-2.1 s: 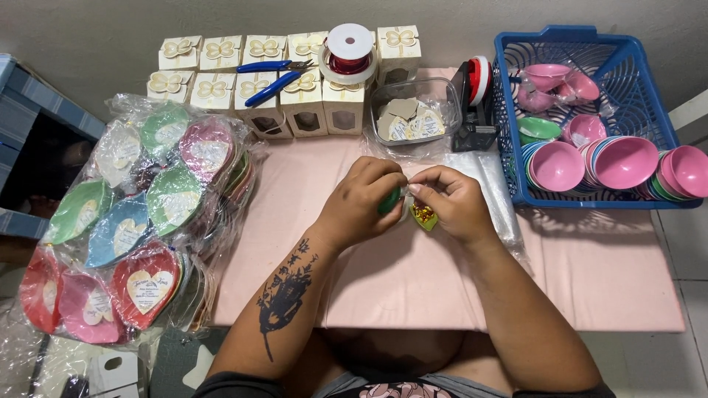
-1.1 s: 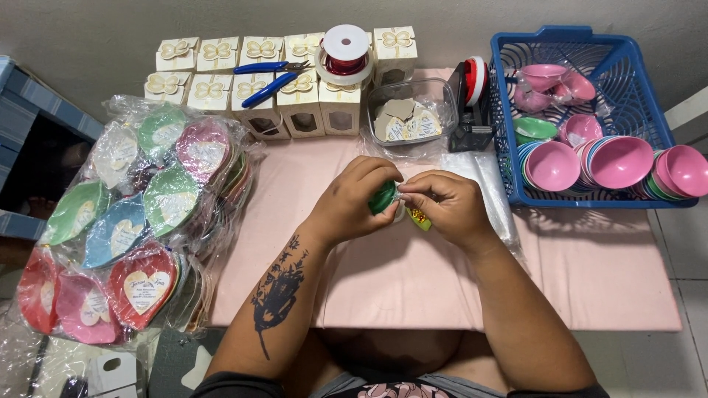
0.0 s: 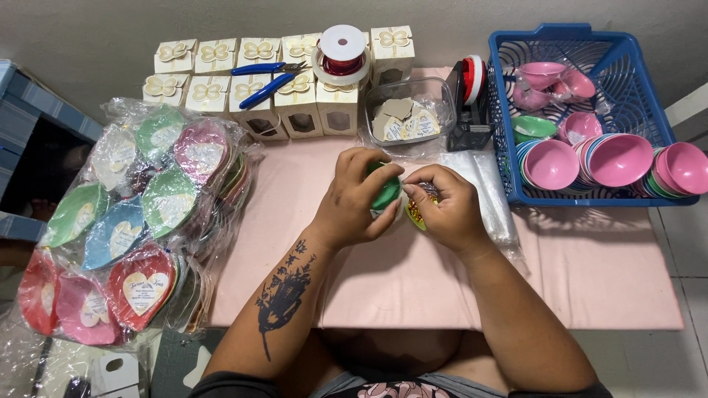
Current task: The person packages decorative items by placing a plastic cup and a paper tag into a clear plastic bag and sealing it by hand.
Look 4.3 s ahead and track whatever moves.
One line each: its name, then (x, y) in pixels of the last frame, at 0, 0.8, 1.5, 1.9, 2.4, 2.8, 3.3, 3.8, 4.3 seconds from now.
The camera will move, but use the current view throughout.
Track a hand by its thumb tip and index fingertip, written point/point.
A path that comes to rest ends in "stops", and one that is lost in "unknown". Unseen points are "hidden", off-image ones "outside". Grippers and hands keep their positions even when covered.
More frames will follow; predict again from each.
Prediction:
green plastic cup with paper tag in clear bag: (386, 195) (382, 192) (386, 188) (379, 200) (388, 184) (391, 184) (388, 176) (377, 195) (380, 218)
left hand: (400, 198)/(400, 169) (371, 175)/(390, 168) (397, 196)/(399, 171) (382, 192)/(400, 172) (395, 193)/(397, 163) (400, 191)/(397, 170) (396, 190)/(391, 190) (394, 206)/(401, 172) (398, 200)/(396, 195)
right hand: (406, 184)/(406, 180) (401, 195)/(398, 199) (409, 182)/(406, 177) (402, 191)/(399, 194) (406, 183)/(406, 179) (410, 177)/(410, 176) (407, 181)/(408, 181) (403, 187)/(400, 188) (400, 192)/(401, 189)

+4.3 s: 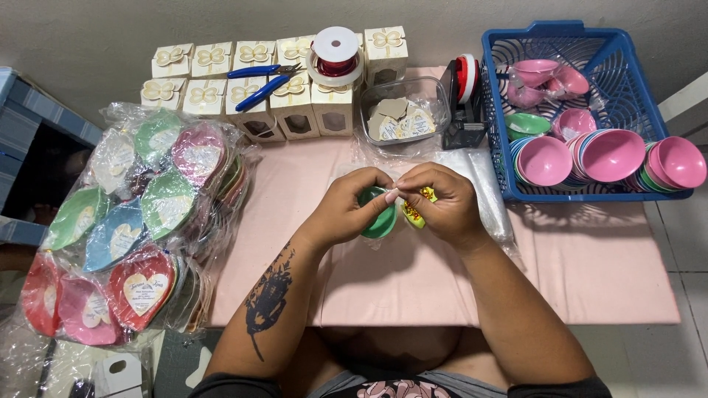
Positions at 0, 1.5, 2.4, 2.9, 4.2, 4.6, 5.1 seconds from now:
left hand: (396, 197)/(393, 192) (383, 181)/(379, 183) (387, 184)/(384, 186) (386, 184)/(383, 185) (394, 193)/(393, 193) (393, 192)/(392, 191) (392, 194)/(385, 191)
right hand: (397, 189)/(398, 186) (417, 203)/(412, 196) (415, 201)/(411, 201) (419, 191)/(419, 187) (401, 189)/(406, 189) stops

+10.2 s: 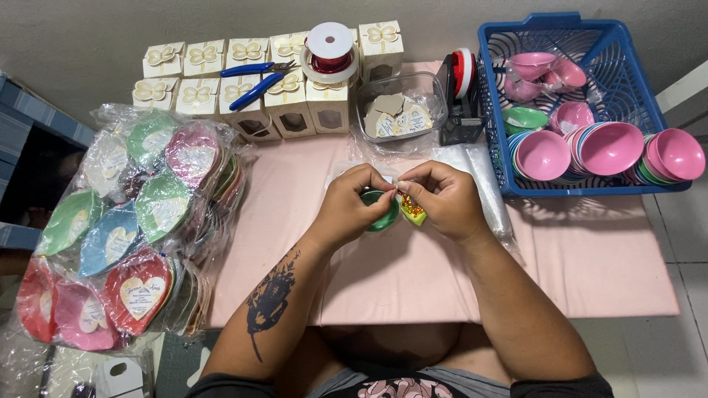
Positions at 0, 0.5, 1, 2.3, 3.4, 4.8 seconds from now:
green plastic cup with paper tag in clear bag: (381, 210) (380, 209) (376, 199) (388, 186) (373, 195) (382, 209)
left hand: (393, 195)/(390, 190) (393, 194)/(390, 190) (389, 184)/(384, 185) (396, 179)/(391, 189) (393, 185)/(379, 185) (384, 176)/(387, 177)
right hand: (400, 183)/(401, 177) (399, 183)/(401, 175) (403, 182)/(406, 155) (401, 185)/(407, 161) (425, 180)/(411, 145) (405, 180)/(400, 176)

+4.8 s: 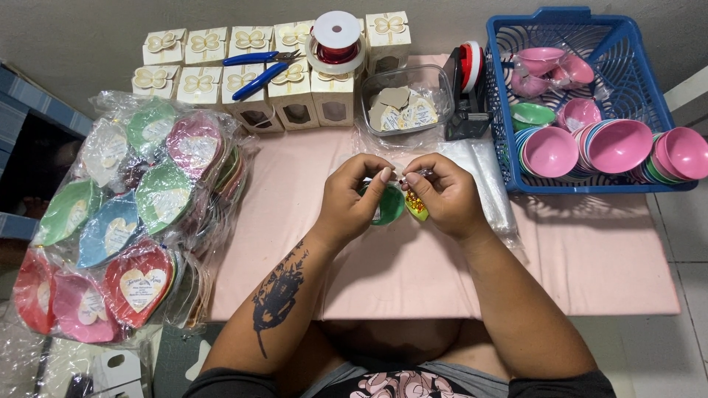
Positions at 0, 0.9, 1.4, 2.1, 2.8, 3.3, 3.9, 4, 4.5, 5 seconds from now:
green plastic cup with paper tag in clear bag: (386, 205) (387, 179) (382, 182) (392, 164) (405, 141) (419, 140) (534, 98) (541, 96) stops
left hand: (389, 171)/(392, 172) (357, 161)/(368, 146) (355, 158)/(362, 173) (349, 157)/(357, 146) (336, 148)/(345, 134) (332, 144)/(351, 148) (329, 143)/(348, 147) (330, 144)/(347, 147) (337, 157)/(349, 153) (479, 243)/(492, 213)
right hand: (410, 175)/(405, 171) (421, 166)/(418, 165) (412, 175)/(410, 189) (425, 160)/(420, 174) (439, 153)/(430, 161) (449, 161)/(447, 143) (577, 88)/(590, 77) (584, 95)/(591, 79) (503, 255)/(502, 242) (501, 243)/(496, 234)

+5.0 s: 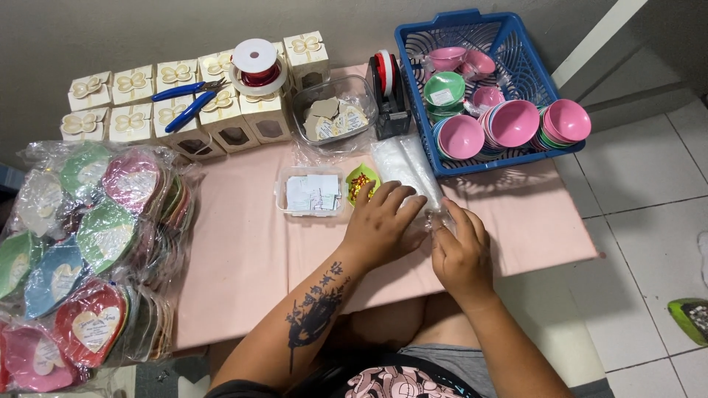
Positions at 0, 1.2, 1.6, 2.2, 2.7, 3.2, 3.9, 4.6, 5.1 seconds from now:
empty clear plastic bag: hidden hidden hidden hidden hidden hidden (425, 222) (461, 236) (378, 185)
left hand: (419, 230)/(423, 200) (428, 230)/(419, 230) (412, 222)/(414, 207) (415, 222)/(414, 202) (424, 220)/(422, 202) (412, 218)/(417, 208) (405, 210)/(410, 202) (404, 210)/(408, 200) (373, 186)/(382, 185)
right hand: (437, 226)/(432, 219) (437, 205)/(437, 198) (432, 201)/(432, 210) (433, 215)/(439, 221) (433, 215)/(435, 217) (436, 218)/(437, 222) (428, 228)/(429, 231) (520, 244)/(515, 244) (418, 194)/(409, 193)

